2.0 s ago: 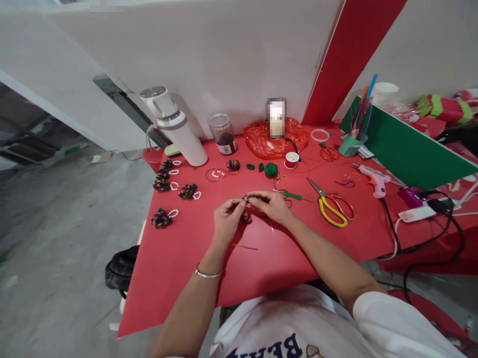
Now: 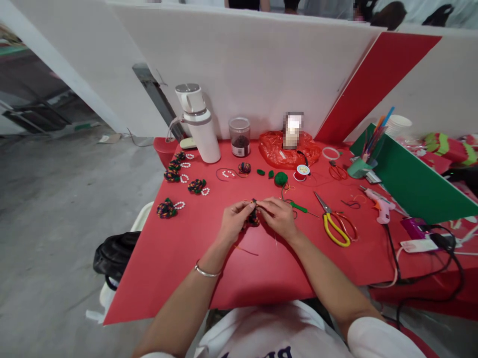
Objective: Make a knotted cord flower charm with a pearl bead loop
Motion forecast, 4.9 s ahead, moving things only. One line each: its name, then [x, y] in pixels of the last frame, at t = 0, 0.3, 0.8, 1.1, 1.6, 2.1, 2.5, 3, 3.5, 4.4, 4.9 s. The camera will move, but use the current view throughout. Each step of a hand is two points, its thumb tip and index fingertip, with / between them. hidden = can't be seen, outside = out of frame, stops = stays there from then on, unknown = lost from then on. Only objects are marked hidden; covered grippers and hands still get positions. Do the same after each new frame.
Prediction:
left hand: [257, 203]/[256, 209] [252, 201]/[252, 211] [252, 202]/[250, 210] [251, 204]/[251, 210] [253, 206]/[253, 210] [257, 207]/[256, 209] [260, 208]/[261, 207] [257, 207]/[254, 198] [259, 208]/[253, 197] [254, 207]/[255, 206] [258, 207]/[256, 207]

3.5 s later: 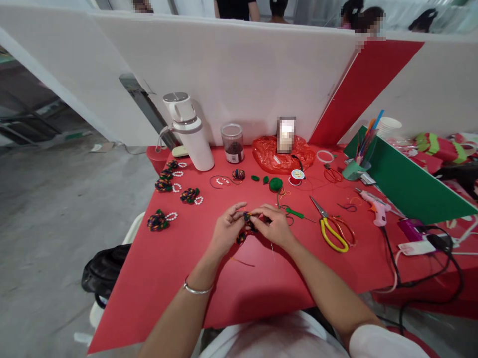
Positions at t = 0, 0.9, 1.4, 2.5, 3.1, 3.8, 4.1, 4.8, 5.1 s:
multicolored knotted cord strip: [246, 225] [248, 224] [248, 226] [244, 232] [246, 231] [270, 233] [265, 240] [259, 233] [259, 235]
left hand: [252, 218]/[247, 205] [248, 216]/[250, 215] [252, 216]/[250, 216] [251, 218]/[248, 223] [254, 222]/[250, 223] [260, 226]/[255, 230] [250, 217]/[251, 218] [247, 217]/[244, 218] [245, 220]/[242, 222]
right hand: [252, 217]/[249, 216] [252, 219]/[248, 217] [255, 216]/[253, 217] [254, 217]/[250, 219] [253, 218]/[252, 219] [263, 208]/[262, 211] [255, 214]/[254, 216] [256, 212]/[253, 209] [263, 205]/[261, 202]

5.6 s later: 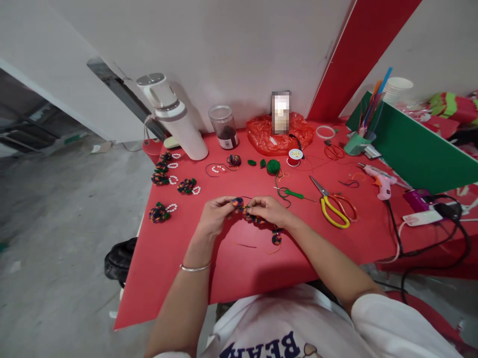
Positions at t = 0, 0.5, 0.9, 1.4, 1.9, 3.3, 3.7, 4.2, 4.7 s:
multicolored knotted cord strip: [254, 216] [260, 217] [261, 215] [259, 219] [255, 214] [249, 208] [250, 209] stops
right hand: [245, 212]/[247, 213] [245, 202]/[248, 211] [246, 202]/[247, 206] [243, 205]/[243, 200] [248, 201]/[246, 203] [249, 200]/[253, 195] [250, 200]/[248, 200] [250, 202]/[244, 197] [250, 203]/[243, 200]

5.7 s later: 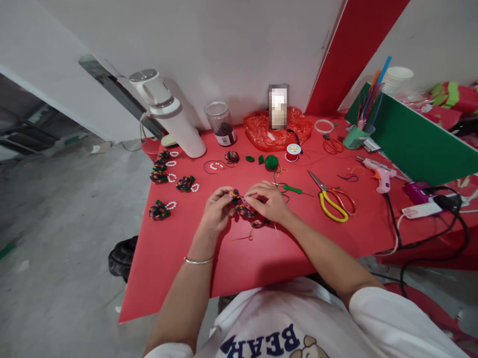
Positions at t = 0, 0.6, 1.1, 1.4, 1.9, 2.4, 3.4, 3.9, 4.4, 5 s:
green crochet hook: [295, 190] [295, 190] [292, 193] [290, 194] [287, 197] [299, 177] stops
dark green yarn scrap: [285, 194] [285, 194] [285, 194] [285, 194] [269, 204] [284, 180] stops
left hand: [236, 195]/[232, 191] [245, 196]/[243, 195] [225, 186]/[226, 189] [232, 190]/[233, 191] [234, 190]/[234, 189] [238, 191]/[235, 193] [246, 196]/[241, 191] [243, 195]/[242, 194] stops
right hand: [244, 200]/[244, 202] [250, 188]/[245, 187] [266, 182]/[260, 173] [270, 174]/[269, 170] [271, 203]/[276, 191] [258, 188]/[260, 183] [248, 194]/[248, 188] [250, 202]/[245, 185] [244, 198]/[247, 191] [244, 194]/[246, 194]

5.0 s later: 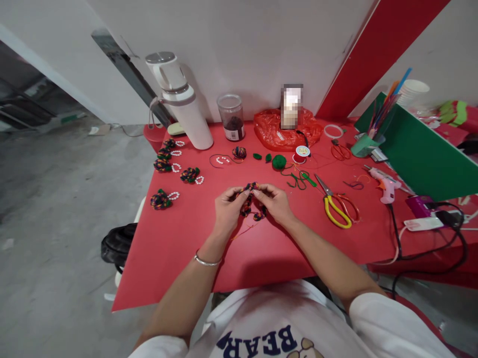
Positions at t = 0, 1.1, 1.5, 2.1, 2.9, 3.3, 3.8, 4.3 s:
left hand: [250, 191]/[248, 191] [244, 194]/[248, 194] [248, 196]/[248, 192] [252, 193]/[247, 192] [251, 193]/[253, 190] [250, 191]/[250, 189] [252, 191]/[254, 199] [252, 190]/[251, 195]
right hand: [252, 191]/[254, 191] [255, 196]/[254, 181] [249, 198]/[256, 190] [255, 192]/[254, 194] [255, 197]/[248, 190] [254, 196]/[245, 189] [255, 192]/[252, 192] [258, 191]/[257, 193]

